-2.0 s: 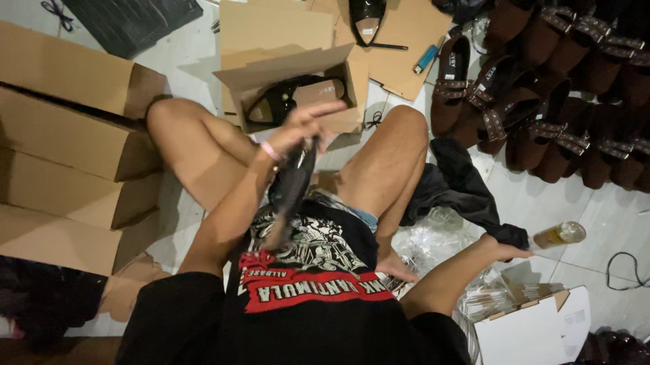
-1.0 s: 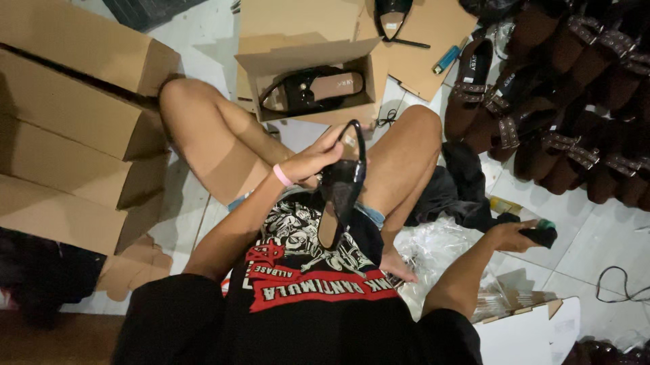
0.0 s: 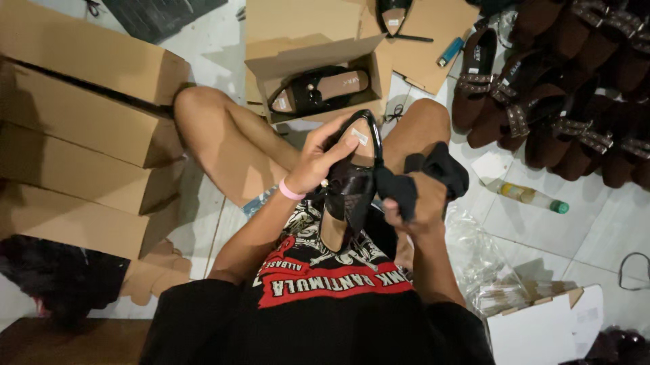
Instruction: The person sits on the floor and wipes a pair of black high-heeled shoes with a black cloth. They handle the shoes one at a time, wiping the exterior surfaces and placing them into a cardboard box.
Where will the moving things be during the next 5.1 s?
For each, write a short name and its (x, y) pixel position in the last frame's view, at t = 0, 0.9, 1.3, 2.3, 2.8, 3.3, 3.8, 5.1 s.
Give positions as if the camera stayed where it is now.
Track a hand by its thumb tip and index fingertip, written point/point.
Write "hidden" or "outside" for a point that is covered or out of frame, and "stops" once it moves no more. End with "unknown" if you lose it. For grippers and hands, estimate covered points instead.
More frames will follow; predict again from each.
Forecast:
black pointed shoe with pearl bow: (350, 180) (338, 179) (338, 177) (343, 145) (349, 145) (354, 146) (354, 146) (343, 128)
black cloth: (427, 177) (411, 167) (417, 168) (412, 169) (407, 166) (411, 167) (411, 170) (414, 163)
left hand: (353, 142)/(362, 118) (344, 140)/(348, 116) (325, 149)/(338, 124) (317, 147)/(336, 111) (317, 142)/(343, 115) (318, 138)/(347, 116) (319, 139)/(348, 116) (346, 139)/(325, 106)
right hand: (383, 199)/(397, 187) (369, 196)/(383, 193) (379, 181)/(381, 176) (367, 188)/(378, 182) (350, 191)/(371, 190) (355, 193)/(375, 195) (355, 192)/(371, 193) (363, 188)/(381, 188)

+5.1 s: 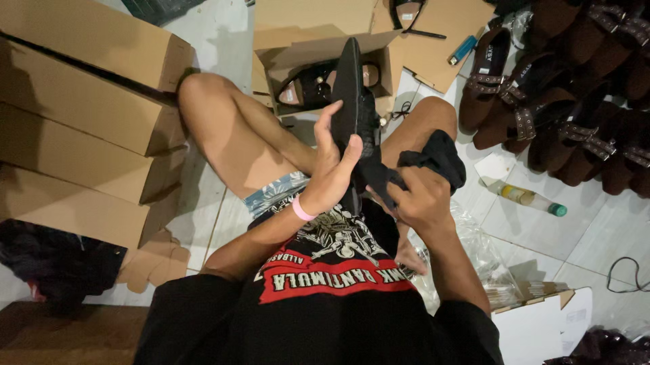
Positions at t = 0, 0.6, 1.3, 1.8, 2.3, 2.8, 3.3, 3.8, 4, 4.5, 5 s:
black pointed shoe with pearl bow: (354, 127) (354, 119) (355, 152) (343, 153) (344, 135) (350, 120) (344, 116) (340, 123) (350, 144) (351, 186) (348, 193)
black cloth: (425, 165) (420, 172) (424, 172) (428, 172) (424, 176) (417, 176) (411, 182) (419, 173) (425, 170) stops
left hand: (358, 138)/(337, 103) (354, 135)/(336, 99) (318, 150)/(360, 145) (330, 139)/(361, 163) (314, 127)/(356, 127) (308, 117)/(345, 107) (295, 116)/(336, 109) (299, 124)/(328, 113) (307, 137)/(331, 128) (325, 172)/(345, 163) (325, 180)/(346, 170)
right hand: (370, 188)/(389, 188) (377, 209)/(375, 203) (419, 186)/(419, 180) (384, 163)/(389, 148) (362, 198)/(377, 188) (362, 196)/(372, 189) (343, 221)/(360, 220) (371, 199)/(386, 191) (414, 164)/(418, 147) (434, 162)/(439, 162) (431, 174)/(436, 176)

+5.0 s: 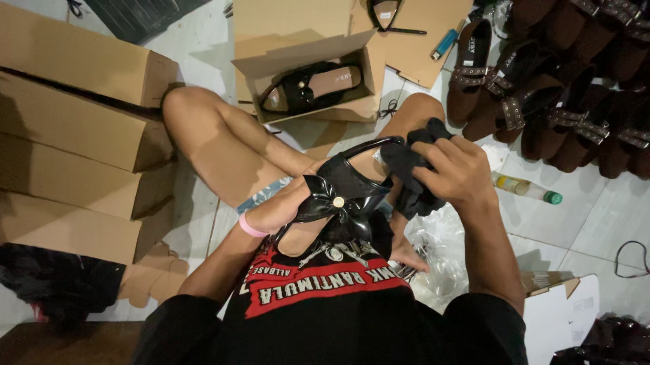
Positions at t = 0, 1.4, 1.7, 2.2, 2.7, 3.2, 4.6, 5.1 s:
left hand: (316, 184)/(337, 172) (312, 179)/(332, 174) (313, 180)/(332, 178) (317, 188)/(335, 161) (314, 186)/(333, 158) (313, 175)/(335, 159) (324, 156)/(359, 132) (325, 159)/(360, 137)
right hand: (421, 170)/(425, 172) (410, 164)/(424, 171) (411, 169)/(423, 172) (411, 172)/(419, 171) (411, 173)/(419, 171) (412, 155)/(413, 151) (384, 172)/(394, 166) (385, 172)/(400, 171)

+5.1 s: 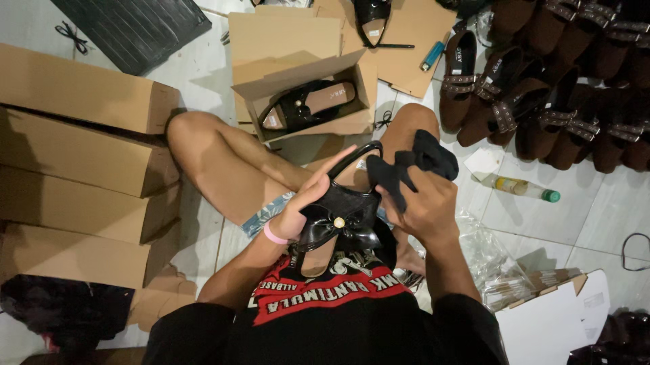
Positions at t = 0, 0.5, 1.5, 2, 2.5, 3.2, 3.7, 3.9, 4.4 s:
black pointed shoe with pearl bow: (340, 209) (342, 212) (338, 157) (313, 97) (312, 97) (301, 101) stops
black cloth: (411, 164) (415, 166) (414, 178) (416, 176) (410, 179) (469, 179) (473, 181) (467, 179) (470, 185)
clear bottle with green cap: (521, 188) (521, 188) (521, 188) (521, 188) (521, 188) (521, 188) (521, 188) (521, 188) (537, 201)
black pointed shoe with pearl bow: hidden hidden hidden outside outside outside outside outside (419, 113)
black pointed shoe with pearl bow: (372, 14) (372, 14) (372, 14) (372, 14) (372, 14) (372, 14) (372, 14) (383, 5) (366, 166)
left hand: (325, 174)/(358, 150) (325, 180)/(358, 156) (338, 194)/(335, 146) (310, 120)/(324, 75) (300, 115)/(324, 73) (392, 29)/(381, 9) outside outside (414, 170)/(408, 121)
right hand: (383, 182)/(398, 181) (392, 170)/(408, 173) (438, 149)/(441, 146) (439, 153)/(442, 152) (422, 147)/(427, 146) (539, 184)/(573, 211) (553, 178)/(577, 193) (554, 171)/(558, 187) (579, 224)/(562, 230)

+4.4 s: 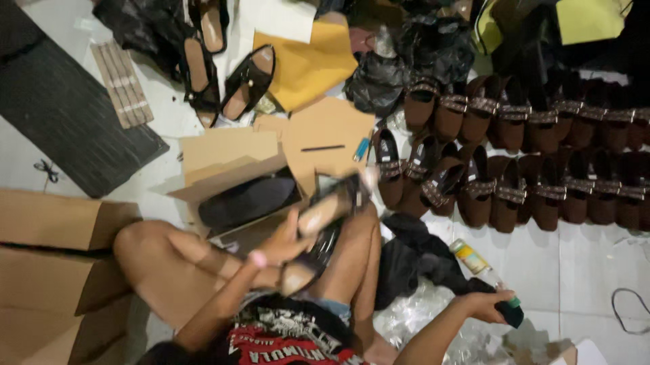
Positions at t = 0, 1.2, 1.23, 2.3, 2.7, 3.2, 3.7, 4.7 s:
black cloth: (421, 262) (453, 321) (452, 321) (427, 298) (360, 253) (307, 259) (303, 255) (295, 257)
clear bottle with green cap: (482, 271) (490, 301) (477, 294) (370, 263) stops
black pointed shoe with pearl bow: (335, 205) (291, 252) (291, 253) (272, 232) (256, 233) (251, 222) (240, 224) (243, 223)
black pointed shoe with pearl bow: (313, 255) (275, 281) (275, 282) hidden hidden hidden hidden hidden
left hand: (346, 257)/(331, 212) (314, 256)/(298, 216) (312, 257)/(300, 217) (227, 272)/(268, 203) (204, 276)/(247, 205) (202, 258)/(238, 201) (197, 260)/(231, 203) (266, 312)/(223, 216)
right hand: (527, 291)/(519, 298) (574, 308)/(585, 319) (552, 294)/(565, 307) (476, 277)/(489, 288) (354, 254)/(372, 247) (268, 297)/(276, 275) (266, 291)/(288, 282) (278, 272)/(302, 270)

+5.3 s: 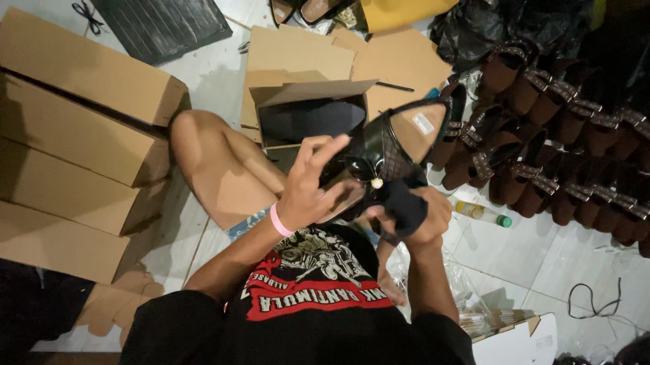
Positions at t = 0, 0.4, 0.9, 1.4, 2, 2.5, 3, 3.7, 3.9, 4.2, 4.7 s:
black cloth: (401, 208) (397, 219) (403, 211) (398, 197) (394, 205) (389, 201) (396, 201) (409, 219) (414, 218) (408, 198) (395, 199)
black pointed shoe with pearl bow: (388, 157) (382, 176) (377, 189) (370, 193) (369, 194) (361, 195) (364, 197) (367, 199) (365, 197) (362, 190) (362, 181)
left hand: (357, 188)/(341, 132) (344, 193)/(351, 154) (322, 209)/(364, 163) (317, 213)/(360, 172) (313, 212)/(357, 170) (329, 215)/(350, 172) (344, 218)/(357, 173) (322, 213)/(347, 182) (327, 229)/(352, 183) (335, 236)/(349, 173) (336, 230)/(353, 171)
right hand: (368, 202)/(397, 191) (372, 216)/(392, 208) (382, 221)/(411, 217) (391, 216)/(413, 220) (397, 215)/(418, 221) (388, 224)/(400, 219) (393, 220)/(410, 212) (394, 231)/(414, 218) (388, 225)/(413, 205) (396, 198)/(404, 194) (369, 213)/(390, 199)

